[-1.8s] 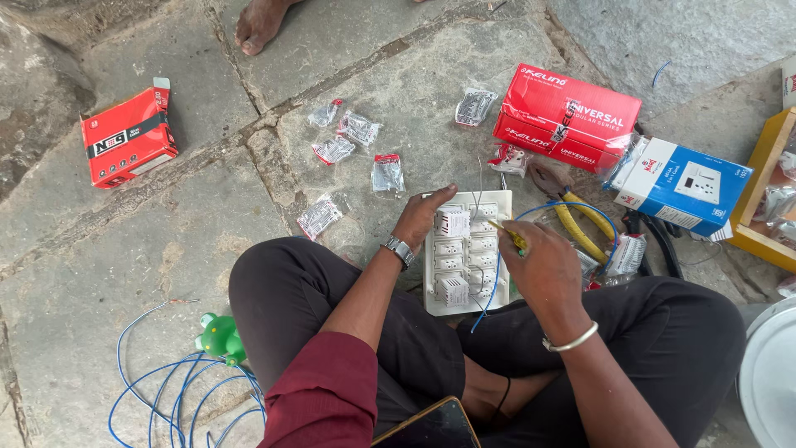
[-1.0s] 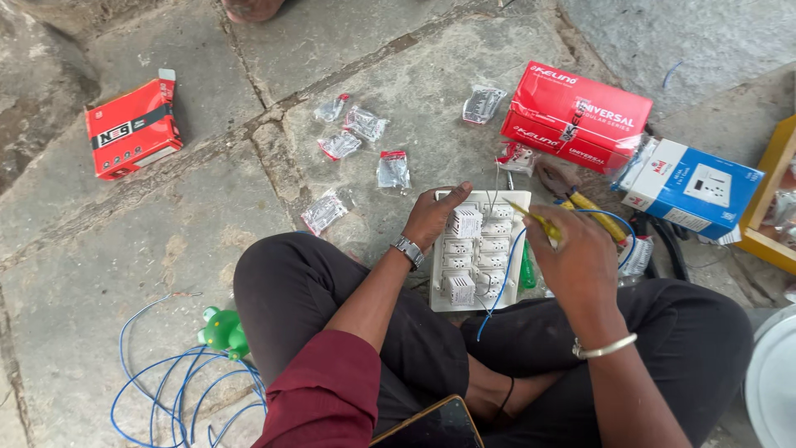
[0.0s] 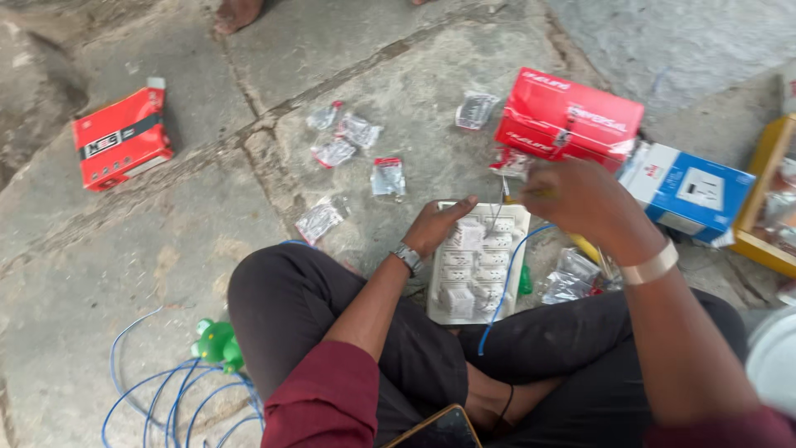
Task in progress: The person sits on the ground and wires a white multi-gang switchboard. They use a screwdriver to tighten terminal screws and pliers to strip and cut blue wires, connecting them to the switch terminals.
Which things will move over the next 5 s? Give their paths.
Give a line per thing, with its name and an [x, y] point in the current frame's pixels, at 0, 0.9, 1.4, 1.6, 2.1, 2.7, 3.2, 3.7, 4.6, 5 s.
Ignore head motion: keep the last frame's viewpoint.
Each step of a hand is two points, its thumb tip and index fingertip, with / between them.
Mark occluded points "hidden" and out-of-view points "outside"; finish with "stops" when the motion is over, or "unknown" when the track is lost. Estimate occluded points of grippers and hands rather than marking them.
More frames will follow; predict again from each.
white multi-gang switchboard: [478, 263] [471, 259] [465, 223] [502, 227] [533, 237] [538, 237] [541, 239] [537, 239] [520, 244] [485, 197]
yellow screwdriver: [530, 195] [505, 244] [479, 273] [564, 231] [621, 204] [627, 202] [634, 206] [621, 207] [598, 212] [516, 253]
left hand: [474, 196]/[479, 213] [463, 192]/[461, 219] [422, 171]/[438, 187] [461, 189]/[464, 166] [488, 222]/[488, 174] [492, 220]/[490, 178] [484, 236]/[488, 182] [502, 234]/[485, 182] [513, 237]/[461, 190] [469, 187]/[485, 196]
right hand: [522, 203]/[524, 190] [501, 252]/[509, 234] [471, 291]/[489, 245] [527, 231]/[539, 216] [582, 213]/[577, 203] [587, 211]/[582, 200] [590, 214]/[587, 203] [581, 218]/[578, 205] [557, 223]/[558, 213] [499, 251]/[507, 222]

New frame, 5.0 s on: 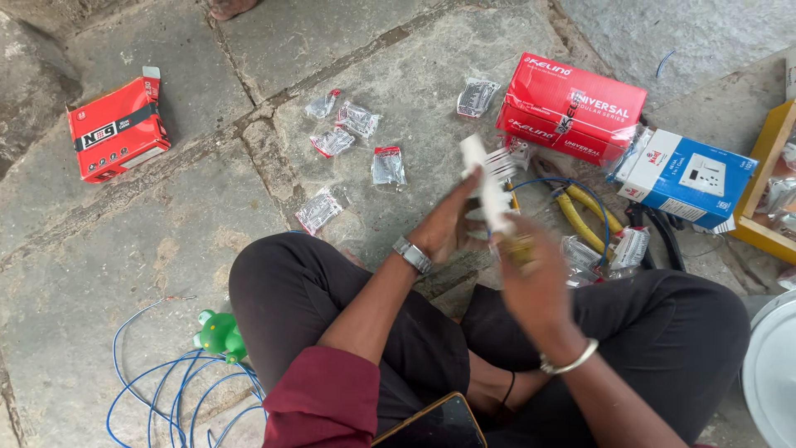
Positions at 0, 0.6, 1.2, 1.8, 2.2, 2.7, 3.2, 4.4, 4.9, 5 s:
white multi-gang switchboard: [488, 189] [471, 221] [480, 219] stops
yellow screwdriver: [519, 246] [556, 206] [502, 233] [505, 234] [505, 231] [500, 225] [505, 226] [504, 212] [492, 205] [501, 206]
left hand: [471, 178]/[487, 187] [441, 183]/[442, 203] [448, 184]/[452, 191] stops
right hand: [502, 244]/[510, 215] [548, 225]/[560, 204] [495, 238]/[501, 227] [498, 234]/[505, 225] [498, 224]/[507, 227] [491, 226]/[506, 219] [498, 220]/[512, 221] [497, 211]/[508, 205] [484, 195]/[502, 207] [488, 204]/[504, 203]

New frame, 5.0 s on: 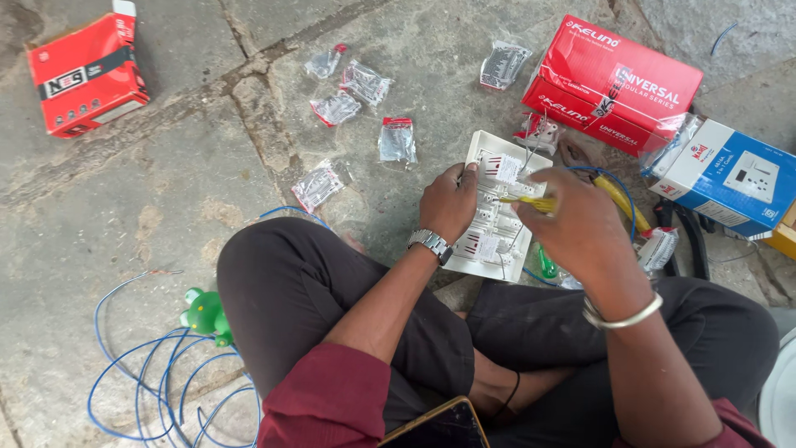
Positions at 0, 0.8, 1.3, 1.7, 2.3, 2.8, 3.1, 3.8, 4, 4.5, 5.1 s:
yellow screwdriver: [532, 202] [525, 203] [528, 207] [529, 201] [530, 205] [532, 205] [531, 202] [550, 268] [550, 269] [542, 269] [530, 271]
left hand: [473, 166]/[470, 171] [475, 167]/[471, 173] [475, 168]/[471, 176] [475, 168]/[472, 174] [474, 169]/[470, 176] [472, 169]/[469, 174] [472, 167]/[468, 174] [459, 175]/[451, 179] [462, 177]/[455, 179] [462, 176]/[457, 176] [468, 177]/[461, 174]
right hand: [518, 198]/[536, 196] [522, 205]/[530, 206] [526, 203]/[550, 207] [524, 207]/[539, 184] [510, 214]/[529, 187] [521, 202]/[538, 192] [521, 206]/[539, 191] [543, 273]/[555, 262] [543, 270]/[555, 259] [537, 272]/[548, 258] [515, 265]/[535, 261]

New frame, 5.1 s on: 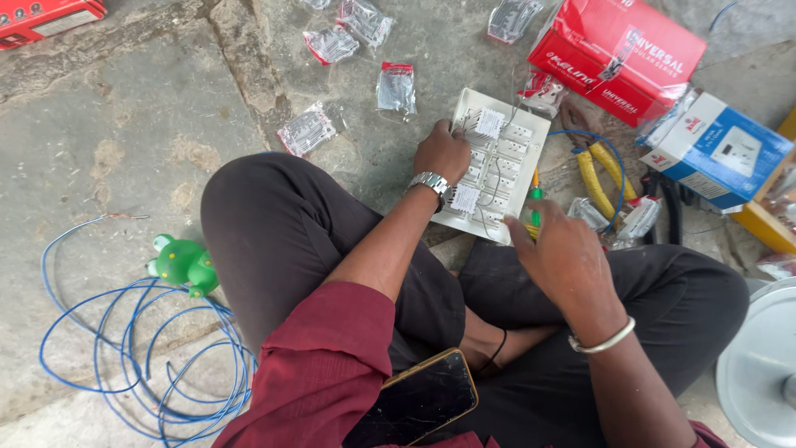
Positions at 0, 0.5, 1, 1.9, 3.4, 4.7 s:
yellow screwdriver: [529, 229] [514, 223] [519, 220] [528, 220] [542, 207] [575, 181]
right hand: [515, 222]/[533, 219] [510, 230]/[518, 214] [512, 219]/[526, 206] [519, 228]/[542, 205] [533, 208]/[546, 201] [558, 175]/[574, 173]

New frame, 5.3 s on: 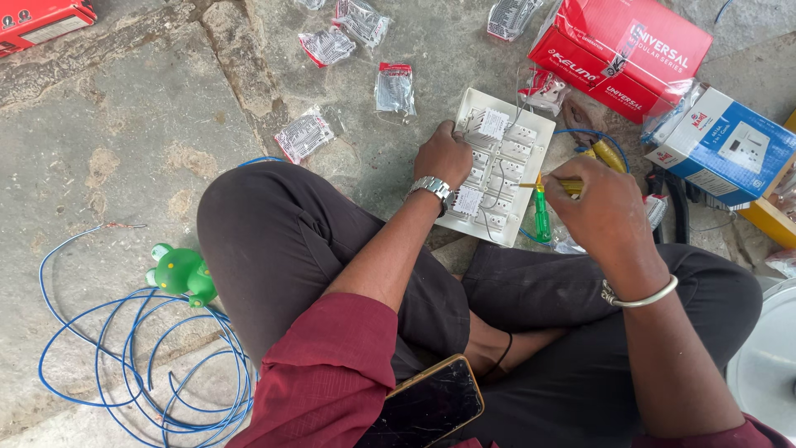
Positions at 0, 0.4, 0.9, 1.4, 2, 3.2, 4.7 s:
yellow screwdriver: [551, 185] [553, 182] [528, 185] [524, 185] [528, 186] [549, 178] [540, 152]
right hand: [545, 184]/[556, 181] [535, 179]/[545, 177] [522, 186]/[550, 189] [523, 192]/[534, 185] [533, 189]/[549, 187] [546, 186]/[551, 170] [536, 152]/[549, 130]

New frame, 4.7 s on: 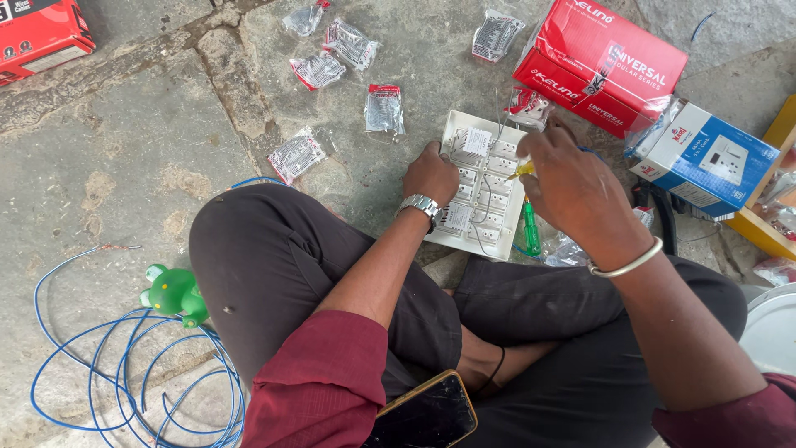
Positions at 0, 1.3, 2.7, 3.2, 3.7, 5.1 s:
yellow screwdriver: [524, 171] [540, 160] [532, 155] [523, 128] [548, 113] [542, 134]
right hand: [520, 170]/[532, 149] [544, 158]/[560, 145] [528, 157]/[537, 137] [542, 148]/[554, 133] [530, 126]/[552, 115] [541, 125]/[554, 122]

